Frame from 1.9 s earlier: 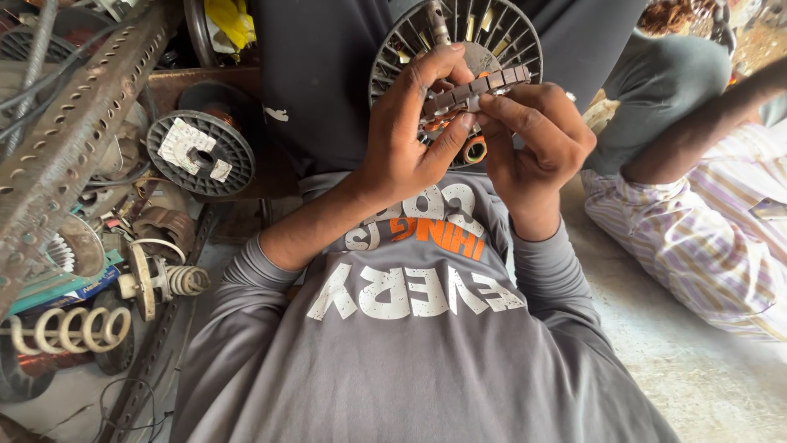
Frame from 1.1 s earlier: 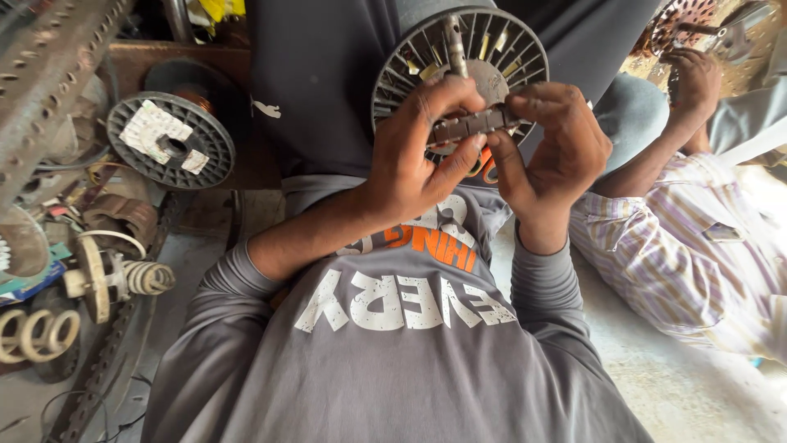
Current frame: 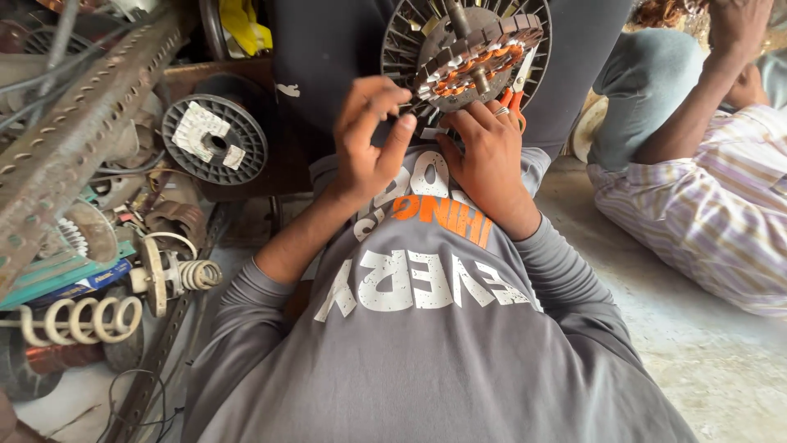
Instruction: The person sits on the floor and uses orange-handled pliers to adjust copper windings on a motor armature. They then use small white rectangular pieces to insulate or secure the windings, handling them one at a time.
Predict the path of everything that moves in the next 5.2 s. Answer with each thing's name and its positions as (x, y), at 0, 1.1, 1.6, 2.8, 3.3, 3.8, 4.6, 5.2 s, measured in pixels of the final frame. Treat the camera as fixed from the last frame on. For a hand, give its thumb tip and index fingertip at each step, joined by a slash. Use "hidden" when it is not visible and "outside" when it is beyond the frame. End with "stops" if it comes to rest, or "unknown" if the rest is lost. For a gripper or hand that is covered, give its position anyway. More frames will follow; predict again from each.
small white insulation piece: hidden (462, 149) (465, 120) (476, 62) hidden hidden hidden hidden
left hand: (409, 115)/(406, 94) (458, 149)/(456, 146) (459, 126)/(446, 127) (471, 69)/(468, 0) (465, 63)/(441, 4) (405, 87)/(387, 38) (441, 143)/(437, 145) (471, 140)/(469, 137)
right hand: (439, 139)/(445, 127) (468, 142)/(472, 156) (473, 139)/(477, 124) (480, 67)/(488, 51) (490, 78)/(524, 67) (430, 137)/(427, 126) (465, 138)/(470, 130) (486, 155)/(482, 130)

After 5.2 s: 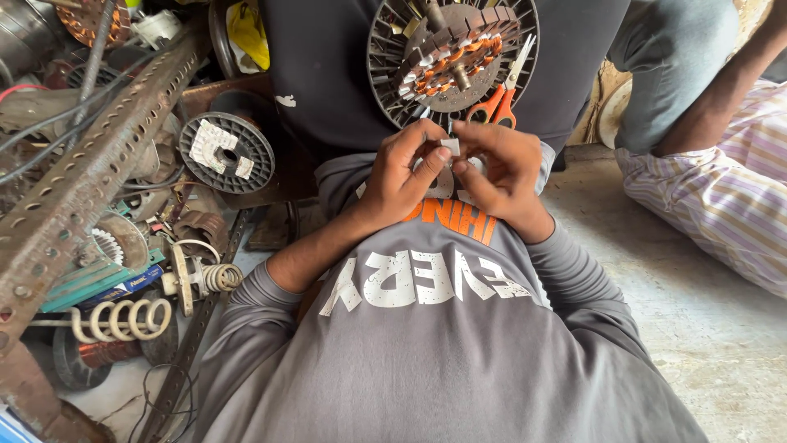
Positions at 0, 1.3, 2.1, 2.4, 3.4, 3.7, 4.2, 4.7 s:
motor armature with copper windings: (454, 58) (458, 63) (454, 64) (444, 74) (452, 59) stops
small white insulation piece: (450, 146) (450, 65) (445, 59) hidden hidden hidden hidden hidden
left hand: (447, 148)/(446, 145) (426, 75)/(437, 23) (447, 69)/(418, 6) (436, 75)/(403, 16) (363, 106)/(358, 83) (407, 133)/(406, 128) (445, 124)/(451, 124) (444, 123)/(434, 122)
right hand: (464, 161)/(457, 137) (443, 64)/(463, 65) (450, 53)/(471, 33) (436, 63)/(456, 37) (426, 130)/(421, 124) (448, 126)/(449, 120) (443, 146)/(448, 142) (457, 123)/(463, 112)

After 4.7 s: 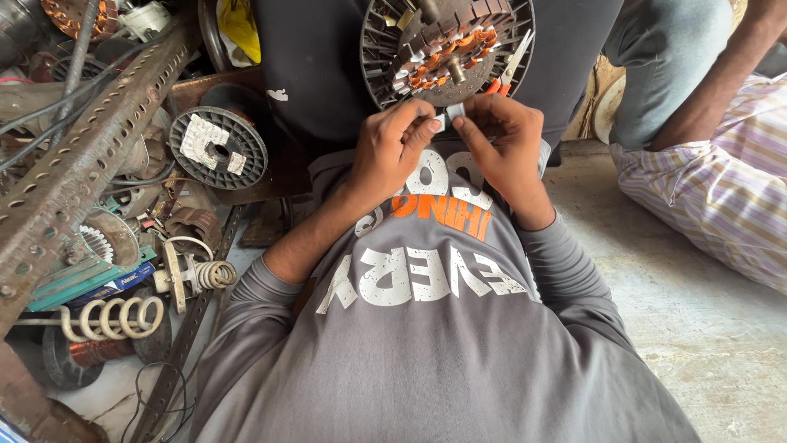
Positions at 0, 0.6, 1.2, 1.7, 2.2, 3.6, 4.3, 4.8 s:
motor armature with copper windings: (450, 50) (450, 50) (450, 50) (452, 49) (452, 59) (455, 67) stops
small white insulation piece: (439, 122) (445, 135) (430, 145) (441, 55) (443, 61) hidden hidden hidden
small white insulation piece: (456, 112) (451, 93) (451, 93) hidden hidden (446, 132) (438, 137) (436, 147)
left hand: (441, 119)/(431, 118) (441, 137)/(436, 139) (434, 146)/(419, 152) (410, 75)/(417, 2) (447, 73)/(416, 8) (437, 136)/(434, 136) (431, 143)/(429, 137) (426, 149)/(423, 151)
right hand: (454, 119)/(460, 107) (455, 137)/(458, 143) (436, 159)/(437, 141) (443, 56)/(457, 56) (448, 59)/(450, 53) (445, 140)/(451, 138) (441, 138)/(442, 146) (439, 146)/(440, 155)

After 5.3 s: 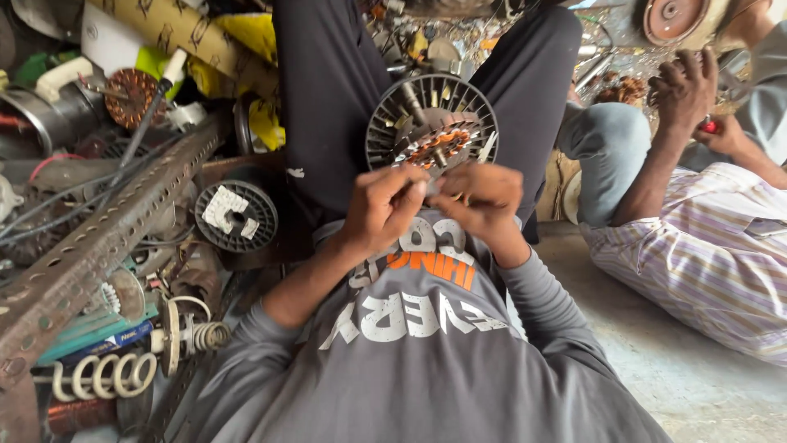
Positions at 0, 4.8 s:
motor armature with copper windings: (437, 140) (421, 177)
left hand: (414, 182)/(415, 185) (415, 180)/(408, 161)

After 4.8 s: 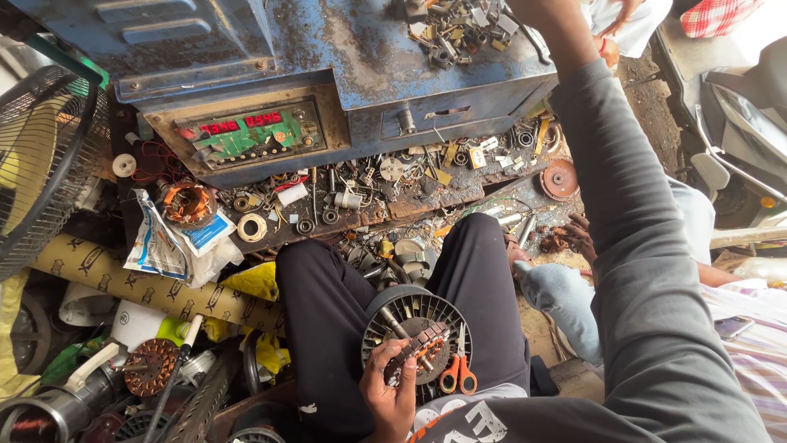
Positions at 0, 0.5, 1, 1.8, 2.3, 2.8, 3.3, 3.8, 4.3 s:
motor armature with copper windings: (416, 351) (420, 351) (418, 356) (394, 324) (394, 324) (394, 324) (389, 317) stops
small white insulation piece: hidden hidden hidden (405, 378) (406, 380) (399, 348) (393, 318) (385, 318) hidden
left hand: (412, 358)/(401, 344) (414, 359)/(405, 345) (413, 372)/(399, 362) (406, 382)/(403, 378) (405, 384)/(402, 387) (401, 381)/(397, 386) (374, 327)/(365, 300) (374, 328)/(365, 305) (378, 320)/(364, 306)

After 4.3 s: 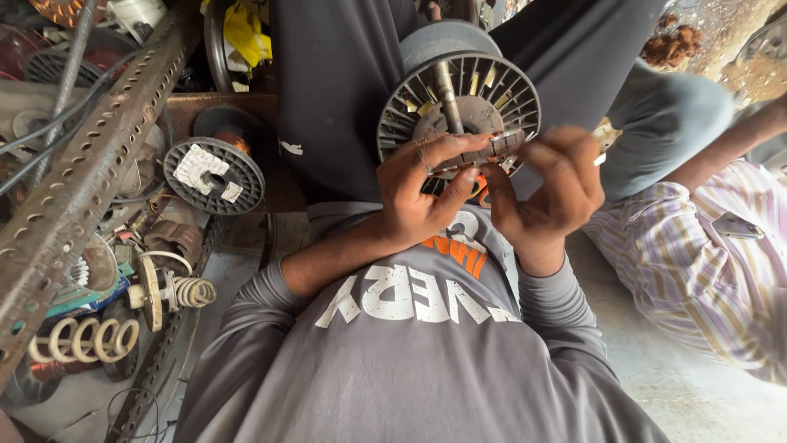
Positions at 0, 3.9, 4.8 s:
motor armature with copper windings: (473, 154) (495, 170) (495, 170)
small white insulation piece: hidden outside (489, 255)
left hand: (474, 164)/(469, 136) (467, 215)/(461, 206) (477, 258)/(475, 263)
right hand: (489, 158)/(513, 146) outside (491, 253)/(493, 261)

